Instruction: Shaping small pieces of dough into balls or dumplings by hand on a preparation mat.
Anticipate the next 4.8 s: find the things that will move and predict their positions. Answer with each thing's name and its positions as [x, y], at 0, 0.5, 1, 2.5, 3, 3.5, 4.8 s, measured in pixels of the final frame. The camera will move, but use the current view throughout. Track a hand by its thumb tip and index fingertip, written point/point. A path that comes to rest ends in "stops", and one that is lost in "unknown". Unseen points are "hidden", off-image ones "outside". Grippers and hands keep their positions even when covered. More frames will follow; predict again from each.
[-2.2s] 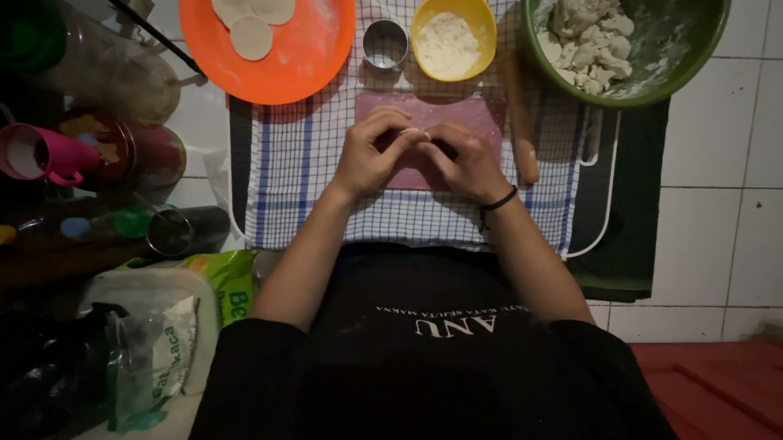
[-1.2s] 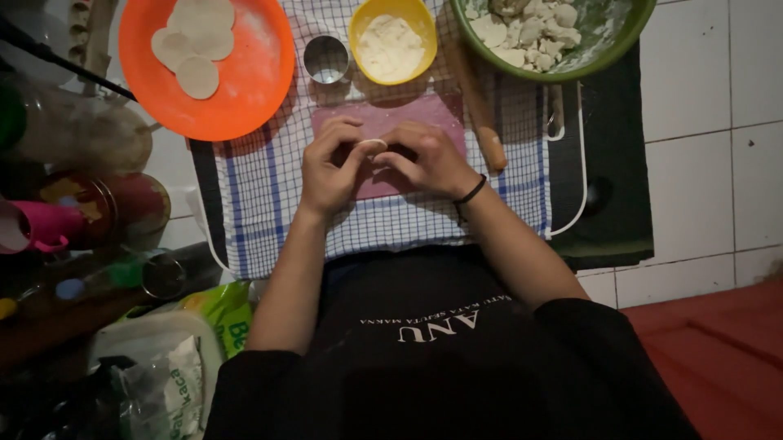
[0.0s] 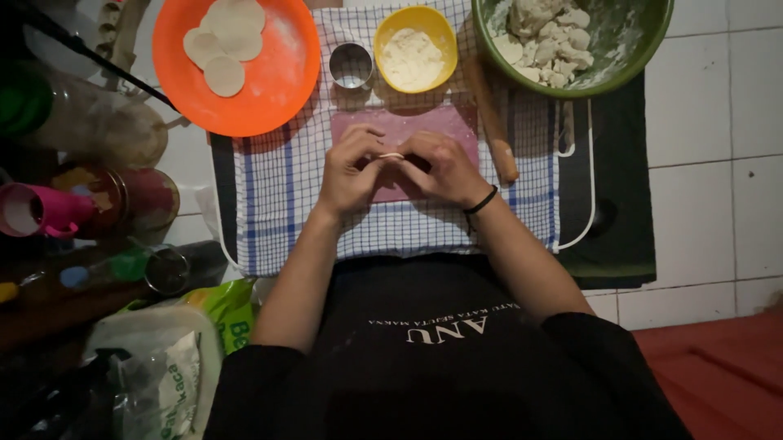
small piece of pale dough: [390, 156] [391, 153] [390, 156] [381, 142] [381, 141] [381, 139] [388, 135]
left hand: [397, 155]/[392, 155] [401, 163]/[395, 145] [397, 153]/[395, 150] [375, 131]/[377, 129] [375, 132]/[377, 131] [375, 131]/[377, 128] [395, 128]/[389, 125]
right hand: [397, 164]/[394, 159] [399, 164]/[396, 164] [390, 171]/[389, 161] [411, 142]/[414, 155] [401, 148]/[400, 157] [396, 159]/[401, 161] [409, 134]/[412, 154]

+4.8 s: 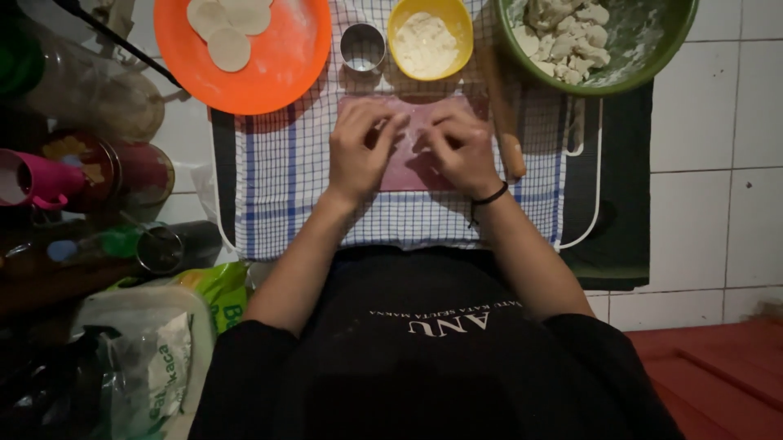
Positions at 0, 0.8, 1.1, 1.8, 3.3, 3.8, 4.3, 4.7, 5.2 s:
small piece of pale dough: [399, 122] [420, 119] [429, 147] [403, 119] [416, 128] stops
left hand: [406, 115]/[401, 112] [430, 132]/[428, 127] [435, 163]/[435, 159] [400, 107]/[397, 97] [415, 149]/[404, 94] [412, 133]/[407, 106] [410, 123]/[405, 111] [414, 125]/[414, 115] [413, 121]/[411, 120]
right hand: [420, 123]/[422, 144] [460, 101]/[448, 103] [447, 104]/[447, 91] [447, 112]/[436, 95] [410, 133]/[422, 113] [411, 129]/[418, 121] [414, 133]/[413, 120] [417, 134]/[420, 129] [406, 136]/[413, 118]

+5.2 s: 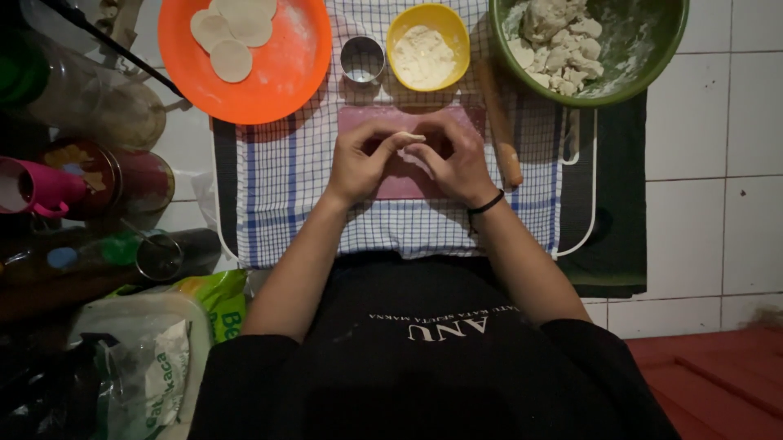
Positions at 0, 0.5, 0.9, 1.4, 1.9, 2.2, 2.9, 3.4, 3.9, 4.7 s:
small piece of pale dough: [411, 137] [411, 128] [419, 131] [421, 131] [424, 127] [427, 121] [425, 123] [425, 125] [423, 143] [424, 130]
left hand: [410, 129]/[408, 127] [413, 136]/[415, 128] [385, 116]/[399, 117] stops
right hand: [403, 142]/[411, 125] [411, 134]/[412, 118] [408, 138]/[407, 122] [417, 135]/[409, 124] [420, 129]/[413, 113] [418, 132]/[413, 100] [416, 134]/[421, 90] [408, 141]/[413, 99] [412, 141]/[404, 130] [415, 130]/[410, 111]

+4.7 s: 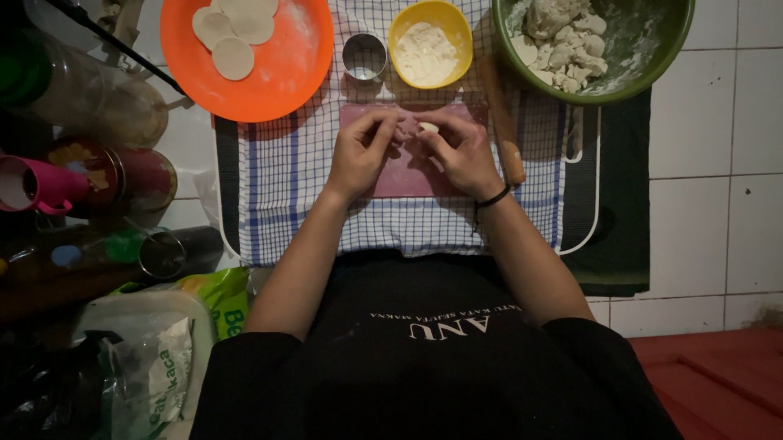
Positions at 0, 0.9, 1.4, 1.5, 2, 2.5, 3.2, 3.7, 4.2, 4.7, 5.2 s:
right hand: [418, 129]/[414, 110] [403, 144]/[410, 108] [417, 133]/[412, 116] [417, 129]/[410, 120] [421, 129]/[408, 118] [411, 134]/[412, 112] stops

